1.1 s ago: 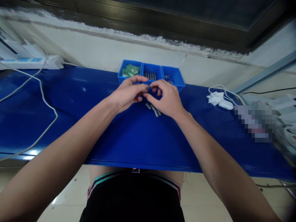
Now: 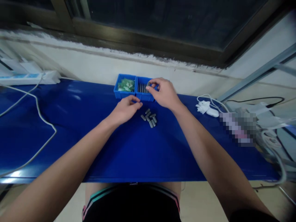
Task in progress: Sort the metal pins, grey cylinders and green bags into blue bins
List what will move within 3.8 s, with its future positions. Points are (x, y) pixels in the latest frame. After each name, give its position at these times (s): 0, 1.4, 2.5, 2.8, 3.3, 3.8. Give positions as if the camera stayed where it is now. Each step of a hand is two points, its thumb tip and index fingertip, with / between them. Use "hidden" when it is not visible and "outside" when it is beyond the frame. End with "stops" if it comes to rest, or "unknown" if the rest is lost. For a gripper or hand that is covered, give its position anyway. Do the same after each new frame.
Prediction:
small grey cylinder: (143, 117) hidden (143, 100) (145, 98) (149, 87) hidden
left hand: (143, 104)/(141, 103) (146, 112)/(145, 110) (143, 95)/(142, 101) (145, 98)/(143, 97) (147, 103)/(147, 101) (151, 114)/(152, 111)
right hand: (148, 88)/(147, 86) (142, 84)/(139, 85) (143, 103)/(139, 95) (143, 103)/(140, 95) (149, 91)/(149, 86) (145, 90)/(145, 87)

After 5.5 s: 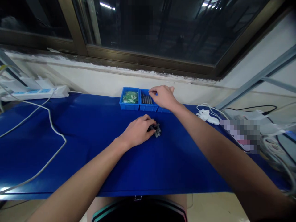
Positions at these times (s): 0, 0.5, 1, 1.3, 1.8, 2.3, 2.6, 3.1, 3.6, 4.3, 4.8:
small grey cylinder: hidden hidden hidden hidden (150, 112) (152, 112) (152, 113) (153, 115) (153, 116) stops
left hand: (154, 130)/(156, 125) (151, 129)/(152, 129) (152, 131)/(150, 130) (155, 120)/(152, 122) (150, 108)/(153, 115) (154, 112)/(150, 117) (154, 111)/(150, 118) (156, 114)/(150, 121) (155, 115)/(151, 121) (155, 117)/(151, 121) (155, 118)/(151, 121)
right hand: (151, 92)/(148, 93) (144, 199)/(141, 197) (152, 212)/(139, 212) (165, 208)/(147, 199) (150, 116)/(148, 108) (152, 116)/(149, 110) (152, 116)/(149, 111) (151, 119)/(151, 115) (151, 121)/(153, 116) stops

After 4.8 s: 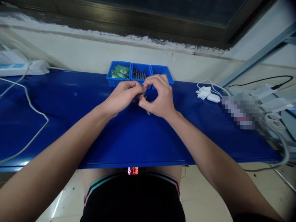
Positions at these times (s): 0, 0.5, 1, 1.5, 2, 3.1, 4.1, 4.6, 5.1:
left hand: (146, 91)/(140, 95) (146, 91)/(140, 95) (150, 92)/(141, 95) (147, 92)/(140, 96) (149, 92)/(141, 97) (138, 81)/(140, 91) (143, 100)/(146, 101) (143, 101)/(145, 101) (143, 102)/(145, 101)
right hand: (143, 97)/(143, 91) (143, 97)/(143, 92) (143, 97)/(143, 92) (142, 97)/(143, 93) (143, 98)/(143, 94) (144, 89)/(143, 82) (142, 74)/(142, 76) (141, 72)/(141, 75) (143, 70)/(140, 72)

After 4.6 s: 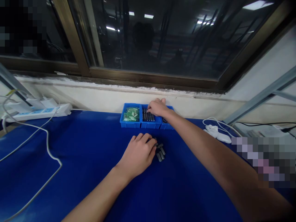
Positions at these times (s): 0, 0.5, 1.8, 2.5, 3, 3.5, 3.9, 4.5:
left hand: (154, 146)/(155, 144) (153, 147)/(155, 143) (145, 138)/(145, 132) (150, 138)/(150, 131) (151, 142)/(153, 133) (152, 139)/(152, 131) stops
right hand: (149, 111)/(148, 112) (151, 109)/(147, 110) (151, 141)/(148, 138) (151, 140)/(150, 135) (152, 141)/(150, 137) (152, 141)/(149, 136) stops

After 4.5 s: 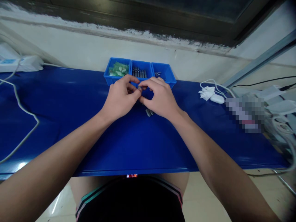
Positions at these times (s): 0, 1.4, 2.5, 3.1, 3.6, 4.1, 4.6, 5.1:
small grey cylinder: (140, 89) (139, 89) (139, 89) (149, 65) (143, 68) hidden hidden hidden
left hand: (141, 91)/(141, 85) (138, 91)/(142, 85) (138, 90)/(142, 85) (137, 87)/(138, 86) (140, 98)/(142, 96) (142, 99)/(143, 98) (144, 103)/(148, 97) (142, 106)/(144, 103)
right hand: (141, 96)/(137, 90) (141, 95)/(137, 89) (140, 95)/(136, 89) (148, 71)/(145, 64) (146, 73)/(145, 73) (143, 72)/(143, 74) (142, 65)/(142, 68) (144, 85)/(142, 87)

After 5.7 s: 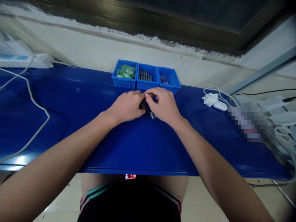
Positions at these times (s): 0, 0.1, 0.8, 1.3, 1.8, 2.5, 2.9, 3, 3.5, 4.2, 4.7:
small grey cylinder: (142, 105) (142, 103) (144, 89) (148, 87) (146, 92) (147, 91) (148, 90) (148, 89) (147, 90) (146, 89) (156, 68)
left hand: (143, 107)/(144, 102) (143, 106)/(144, 102) (152, 80)/(144, 90) (155, 88)/(143, 92) (148, 88)/(146, 92) (149, 89)/(146, 93) (154, 90)/(143, 93) (152, 90)/(143, 93) (148, 88)/(145, 93) (152, 91)/(145, 95) (147, 93)/(148, 98)
right hand: (147, 95)/(142, 96) (147, 96)/(142, 94) (145, 94)/(143, 83) (148, 94)/(145, 86) (146, 96)/(144, 88) (146, 95)/(145, 87) (146, 94)/(145, 88) (146, 95)/(145, 87) (147, 95)/(145, 87) (146, 95)/(144, 88) (154, 73)/(153, 70)

